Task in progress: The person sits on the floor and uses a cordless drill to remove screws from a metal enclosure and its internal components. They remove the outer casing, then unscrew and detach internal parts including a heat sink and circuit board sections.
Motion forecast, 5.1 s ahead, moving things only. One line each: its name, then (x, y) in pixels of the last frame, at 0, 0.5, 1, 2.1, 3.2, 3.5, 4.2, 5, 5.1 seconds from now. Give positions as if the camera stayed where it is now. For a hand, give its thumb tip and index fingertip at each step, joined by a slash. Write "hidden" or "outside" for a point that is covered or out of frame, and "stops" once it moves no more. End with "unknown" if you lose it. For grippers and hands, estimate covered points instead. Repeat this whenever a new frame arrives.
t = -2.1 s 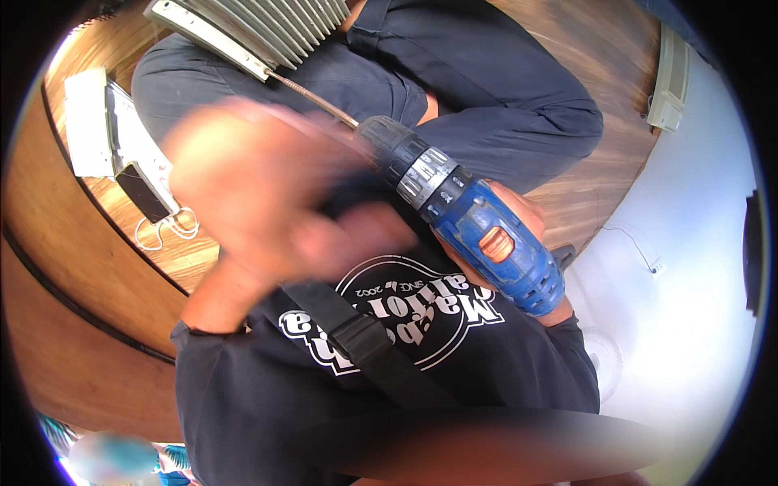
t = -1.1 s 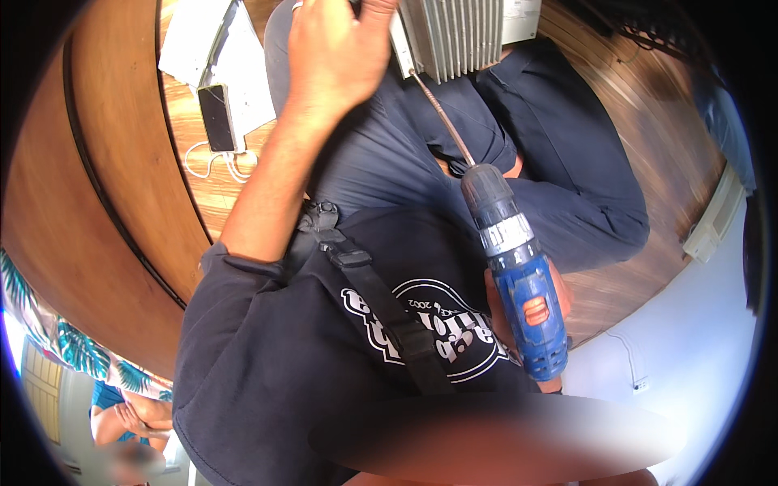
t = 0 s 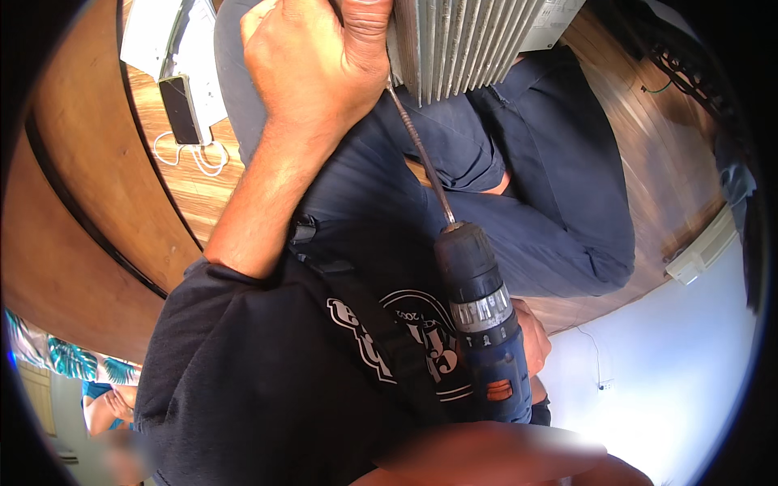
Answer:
blue cordless drill: (486, 340) (469, 343) (472, 344) (469, 343) (479, 322) (489, 306) (493, 292) stops
right hand: (470, 319)/(488, 305) (456, 326)/(481, 309) (458, 320)/(479, 308) (459, 321)/(481, 307) (467, 305)/(484, 304) (458, 302)/(486, 301) (453, 295)/(480, 290) (457, 292)/(483, 290) (458, 292)/(484, 290)

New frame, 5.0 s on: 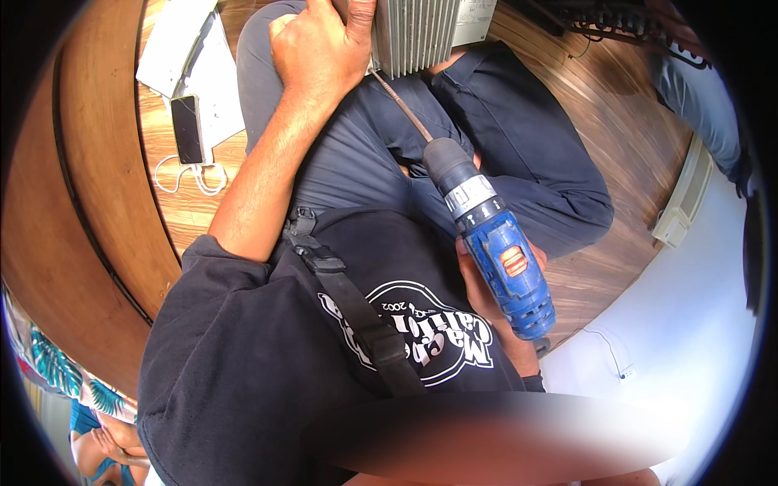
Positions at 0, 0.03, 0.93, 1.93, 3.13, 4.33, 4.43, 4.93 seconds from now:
blue cordless drill: (491, 234) (491, 234) (498, 230) (491, 226) (496, 223) (531, 284) (525, 267) (504, 288)
metal electronics enclosure with heat sink: (419, 29) (420, 29) (413, 30) (404, 13) (403, 12) (411, 5) (414, 7) (476, 45)
left hand: outside/(320, 4) outside/(319, 4) (363, 71)/(361, 44) (363, 76)/(351, 47) (354, 70)/outside (384, 45)/outside (392, 49)/outside (426, 100)/(414, 53)
right hand: (455, 247)/(477, 232) (455, 247)/(478, 231) (458, 247)/(481, 229) (460, 238)/(478, 226) (462, 234)/(478, 226) (515, 281)/(544, 265) (511, 279)/(543, 263) (563, 134)/(581, 112)

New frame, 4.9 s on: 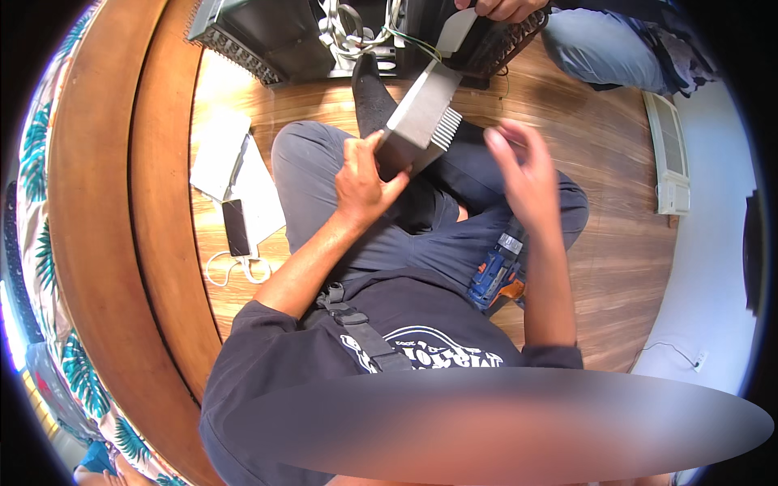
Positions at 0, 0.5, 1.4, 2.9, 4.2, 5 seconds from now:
blue cordless drill: (500, 262) (500, 262) (500, 262) (545, 277) (489, 220) (494, 213)
metal electronics enclosure with heat sink: (419, 119) (425, 135) (412, 147) (424, 167) (422, 183) (422, 185)
left hand: (404, 171)/(382, 138) (398, 156)/(365, 130) (353, 108)/(378, 109) (350, 101)/(388, 105) (349, 106)/(385, 102) (349, 107)/(383, 102)
right hand: (483, 141)/(503, 126) (430, 135)/(450, 127) (454, 136)/(431, 122) (537, 316)/(565, 275) (491, 260)/(498, 232) (499, 244)/(504, 222)

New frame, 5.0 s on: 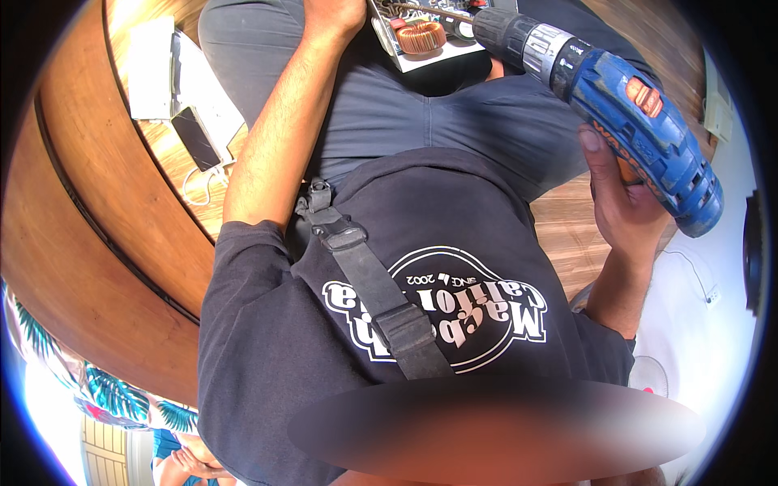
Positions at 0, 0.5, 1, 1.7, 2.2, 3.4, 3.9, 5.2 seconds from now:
blue cordless drill: (604, 97) (556, 146) (494, 171) (494, 164) (505, 166) (410, 27) (417, 33) (427, 32)
metal electronics enclosure with heat sink: (438, 27) (433, 24) (447, 19) (445, 17) (437, 8) outside outside outside
right hand: (582, 134)/(594, 104) (554, 162)/(570, 130) (530, 186)/(536, 144) (528, 184)/(532, 139) (492, 192)/(509, 71) (430, 110)/outside (441, 111)/outside (446, 105)/outside

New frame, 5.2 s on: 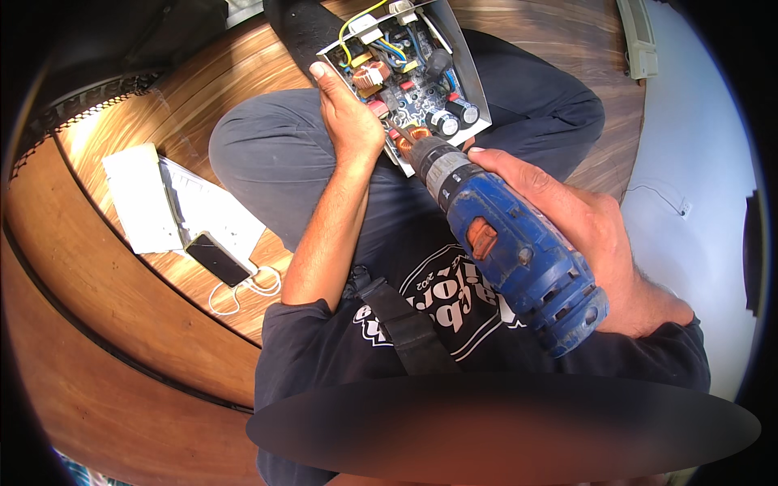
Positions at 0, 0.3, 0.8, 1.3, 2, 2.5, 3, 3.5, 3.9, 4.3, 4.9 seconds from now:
blue cordless drill: (501, 227) (501, 228) (502, 229) (503, 230) (504, 229) (507, 230) (506, 231) (508, 231) (508, 232) (524, 219) (528, 202)
right hand: (503, 249)/(484, 156) (500, 250)/(484, 157) (503, 252)/(484, 158) (506, 252)/(486, 160) (507, 254)/(488, 160) (507, 252)/(490, 158) (505, 255)/(490, 158) (503, 255)/(490, 158) (508, 252)/(492, 163) (516, 240)/(499, 158) (533, 226)/(508, 161)

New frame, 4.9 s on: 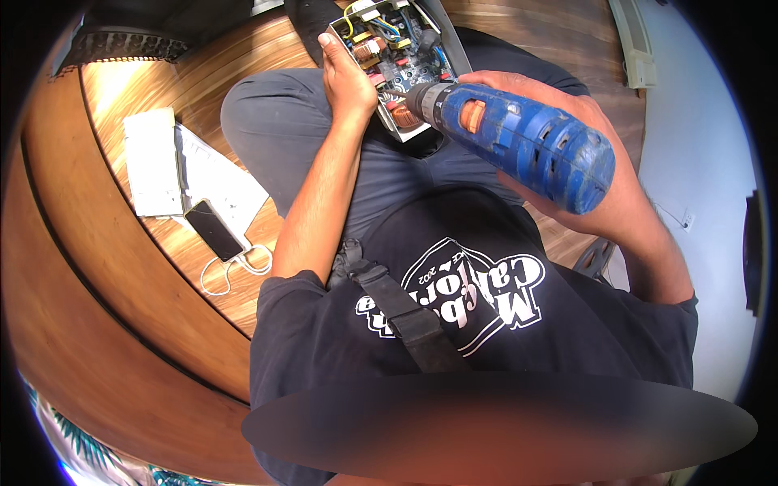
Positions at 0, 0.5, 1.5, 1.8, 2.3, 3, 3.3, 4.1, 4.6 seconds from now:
blue cordless drill: (501, 131) (501, 123) (517, 122) (517, 116) (534, 119) (575, 125) (599, 127) (602, 115) (603, 107)
left hand: (317, 39)/(352, 35) (315, 37)/(347, 29) (320, 33)/(355, 26) (318, 31)/(354, 24) (320, 33)/(354, 25) (319, 32)/(321, 27) (325, 32)/(312, 29) (366, 89)/(362, 72) (166, 165)/(160, 159)
right hand: (512, 162)/(475, 89) (513, 154)/(474, 83) (510, 162)/(491, 86) (520, 155)/(493, 85) (522, 162)/(512, 92) (554, 164)/(554, 103) (579, 156)/(580, 86) (596, 153)/(582, 84) (594, 141)/(584, 100)

